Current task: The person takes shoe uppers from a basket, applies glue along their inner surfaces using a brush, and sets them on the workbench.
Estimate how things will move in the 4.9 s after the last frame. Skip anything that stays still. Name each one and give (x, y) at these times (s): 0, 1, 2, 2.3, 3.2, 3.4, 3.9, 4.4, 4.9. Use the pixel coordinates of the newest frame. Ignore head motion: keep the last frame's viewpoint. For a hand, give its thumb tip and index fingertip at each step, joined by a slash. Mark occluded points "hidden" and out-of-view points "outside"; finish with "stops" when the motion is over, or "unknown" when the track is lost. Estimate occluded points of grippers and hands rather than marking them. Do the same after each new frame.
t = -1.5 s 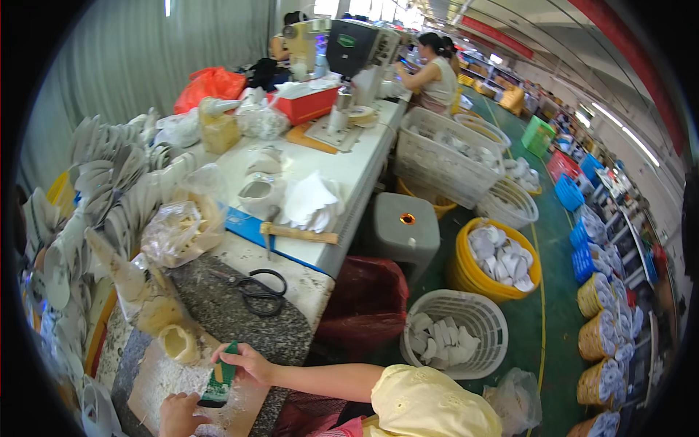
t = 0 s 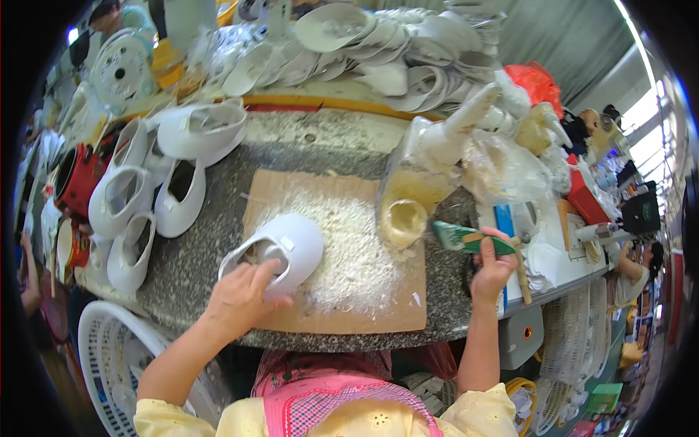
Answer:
green glue brush: (473, 240) (377, 269) (350, 235) (326, 280) (412, 223) (446, 231) (436, 238) (357, 233) (335, 312)
white shoe upper: (275, 255) (278, 274) (276, 245) (265, 246) (277, 233) (272, 236) (257, 272) (282, 281) (288, 277)
left hand: (280, 299)/(276, 270) (273, 310)/(275, 299) (225, 240)/(283, 238) (209, 240)/(274, 235) (281, 277)/(266, 266) (265, 301)/(273, 284) (288, 282)/(276, 248) (219, 263)/(287, 247) (217, 250)/(293, 242)
right hand: (483, 237)/(481, 234) (381, 267)/(378, 261) (364, 239)/(360, 229) (336, 280)/(329, 274) (416, 223)/(418, 215) (452, 230)/(449, 224) (441, 236)/(444, 229) (370, 235)/(371, 224) (345, 318)/(339, 317)

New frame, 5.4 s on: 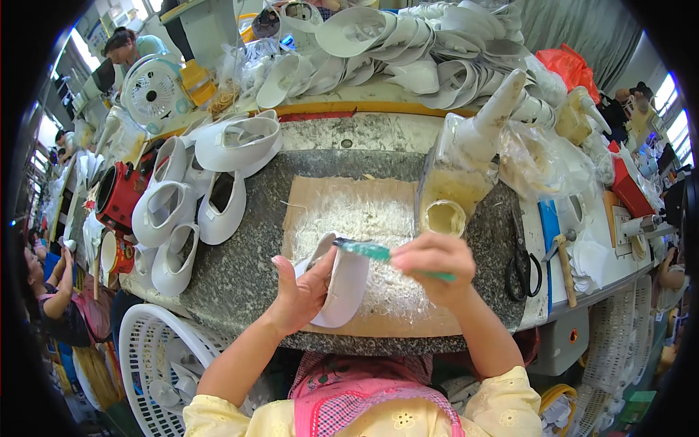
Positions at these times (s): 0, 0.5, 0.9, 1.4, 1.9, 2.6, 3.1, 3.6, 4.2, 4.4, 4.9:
green glue brush: (388, 257) (386, 305) (390, 306) (329, 317) (346, 303) (433, 328) (493, 229) (500, 250) (385, 274) (406, 283) (389, 235)
white shoe upper: (335, 280) (330, 276) (326, 275) (331, 271) (333, 276) (364, 289) (376, 299) (321, 233) (367, 238) (353, 245) (365, 251)
left hand: (268, 256)/(342, 248) (292, 249)/(349, 238) (372, 279)/(361, 254) (285, 280)/(284, 269) (293, 288)/(294, 281) (317, 295)/(344, 273) (330, 319)/(364, 295) (247, 255)/(255, 236) (343, 225)/(353, 211) (331, 241)/(344, 223) (377, 313)/(372, 297)
right hand: (400, 271)/(397, 265) (404, 310)/(396, 308) (399, 319)/(390, 315) (346, 327)/(330, 328) (364, 307)/(349, 315) (445, 318)/(436, 314) (499, 226)/(496, 219) (516, 243)/(516, 237) (393, 282)/(385, 276) (416, 274)/(415, 267) (384, 228)/(384, 220)

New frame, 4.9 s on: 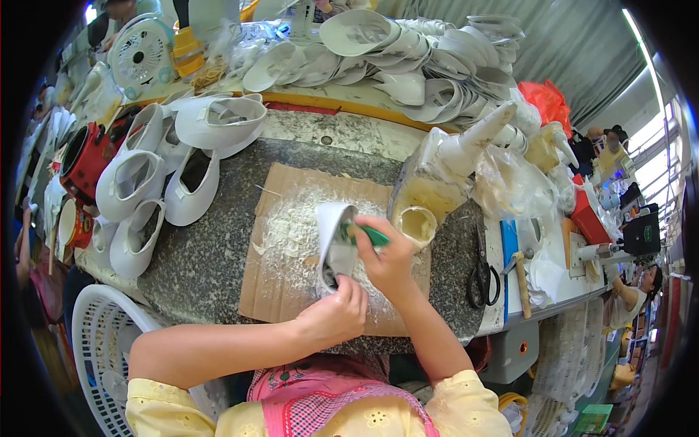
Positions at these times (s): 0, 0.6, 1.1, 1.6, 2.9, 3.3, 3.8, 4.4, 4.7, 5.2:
green glue brush: (366, 233) (359, 263) (300, 277) (310, 278) (395, 295) (417, 278) (428, 255) (412, 275) (415, 286) (432, 223)
white shoe upper: (337, 247) (308, 253) (304, 258) (306, 264) (139, 131) stops
white shoe upper: hidden hidden hidden hidden hidden hidden (176, 392) (86, 330) (181, 203) (264, 250)
left hand: (346, 309)/(342, 293) (300, 308)/(315, 289) (294, 321)/(300, 309) (294, 326)/(302, 310) (114, 151)/(110, 156) (72, 204)/(72, 202) (162, 397)/(151, 395) (82, 338)/(75, 337) (187, 245)/(154, 223) (272, 292)/(260, 265)
right hand: (361, 226)/(363, 218) (361, 248)/(356, 247) (321, 279)/(308, 275) (331, 289)/(314, 289) (412, 282)/(405, 278) (435, 266)/(432, 260) (446, 244)/(437, 232) (437, 262)/(421, 261) (434, 275)/(432, 267) (445, 225)/(445, 217)

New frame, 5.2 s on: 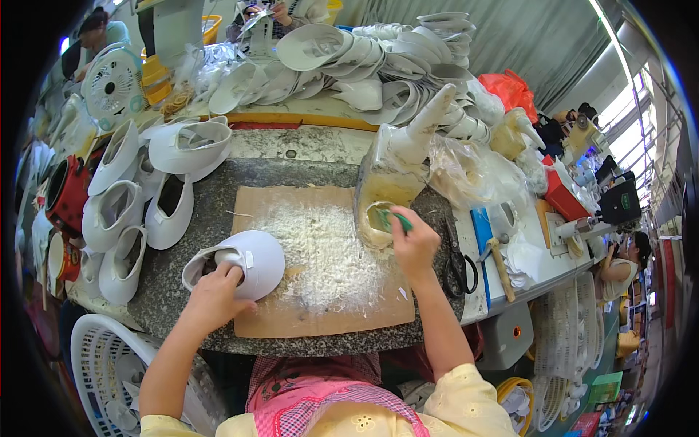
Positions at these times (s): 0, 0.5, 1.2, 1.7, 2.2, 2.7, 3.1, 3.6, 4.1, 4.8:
green glue brush: (393, 220) (416, 253) (300, 229) (405, 219) (356, 254) (303, 256) (394, 228) (423, 229) (343, 255) (326, 300)
white shoe upper: (237, 265) (263, 265) (263, 270) (252, 234) (276, 254) (250, 246) (273, 264) (260, 261) (266, 275) (284, 265)
left hand: (250, 304)/(235, 280) (264, 310)/(252, 281) (260, 309)/(256, 289) (246, 272)/(240, 258) (256, 253)/(281, 252) (200, 233)/(258, 233) (291, 239)/(278, 253) (275, 301)/(284, 273) (226, 246)/(279, 241) (252, 231)/(298, 234)
right hand: (405, 219)/(404, 212) (427, 247)/(426, 241) (304, 228)/(297, 223) (411, 217)/(411, 210) (376, 246)/(375, 236) (313, 265)/(308, 255) (402, 225)/(402, 220) (423, 235)/(421, 230) (357, 264)/(356, 253) (341, 302)/(339, 294)

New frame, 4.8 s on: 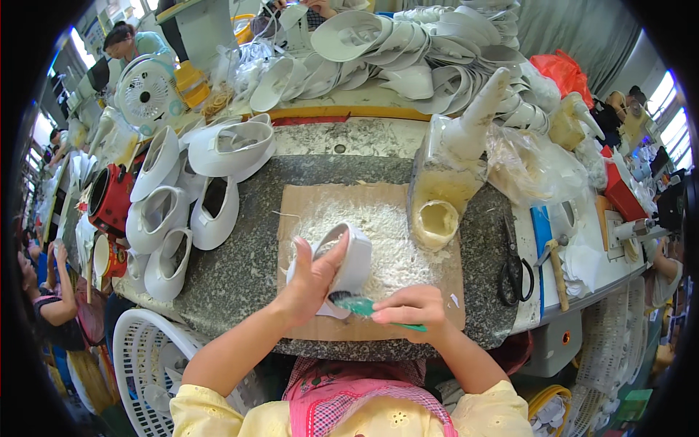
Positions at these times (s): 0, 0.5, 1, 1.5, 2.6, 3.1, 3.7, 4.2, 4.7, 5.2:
green glue brush: (375, 310) (383, 307) (360, 309) (365, 304) (482, 245) (472, 229) (391, 261) (405, 282) (393, 261) (371, 227)
white shoe upper: (333, 270) (332, 268) (336, 265) (337, 264) (289, 242) (332, 243) (368, 233) (352, 236) (353, 247) (335, 258)
left hand: (298, 237)/(350, 236) (291, 283)/(282, 270) (290, 281)/(275, 252) (291, 275)/(276, 243) (292, 290)/(298, 258) (291, 274)/(303, 246) (346, 238)/(359, 214) (333, 255)/(341, 240) (346, 307)/(347, 293) (327, 322)/(334, 305)
right hand: (391, 312)/(389, 306) (384, 322)/(382, 319) (370, 324)/(361, 322) (383, 312)/(369, 312) (473, 243)/(470, 236) (484, 227)/(483, 218) (394, 276)/(387, 266) (430, 269)/(422, 262) (394, 255)/(394, 243) (372, 228)/(371, 227)

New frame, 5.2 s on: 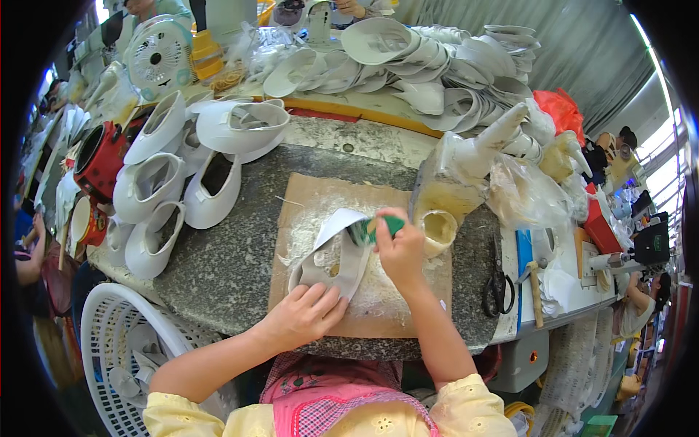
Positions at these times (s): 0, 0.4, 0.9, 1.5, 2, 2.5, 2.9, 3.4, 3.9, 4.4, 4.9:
green glue brush: (375, 228) (319, 270) (312, 278) (339, 281) (344, 270) (409, 279) (399, 294) (410, 278) (432, 259) (401, 271) (457, 255)
white shoe upper: (331, 256) (319, 266) (320, 265) (334, 257) (339, 254) (321, 262) (194, 134) (90, 159) (108, 218) stops
white shoe upper: hidden hidden hidden (180, 392) (180, 392) (180, 392) (180, 392) (180, 392) (180, 392) (183, 392) (68, 314)
left hand: (320, 317)/(330, 300) (296, 319)/(306, 307) (301, 321)/(304, 314) (319, 319)/(311, 315) (320, 318)/(314, 315) (304, 312)/(305, 306) (171, 170)/(161, 168) (76, 207)/(75, 204) (81, 300)/(78, 300) (200, 382)/(192, 387) (96, 331)/(78, 317)
right hand: (376, 229)/(374, 228) (328, 265)/(322, 257) (332, 284)/(317, 286) (350, 286)/(339, 283) (355, 275)/(346, 270) (424, 277)/(419, 268) (417, 282)/(412, 275) (432, 267)/(425, 260) (462, 251)/(456, 238) (428, 263)/(421, 252) (466, 251)/(468, 242)

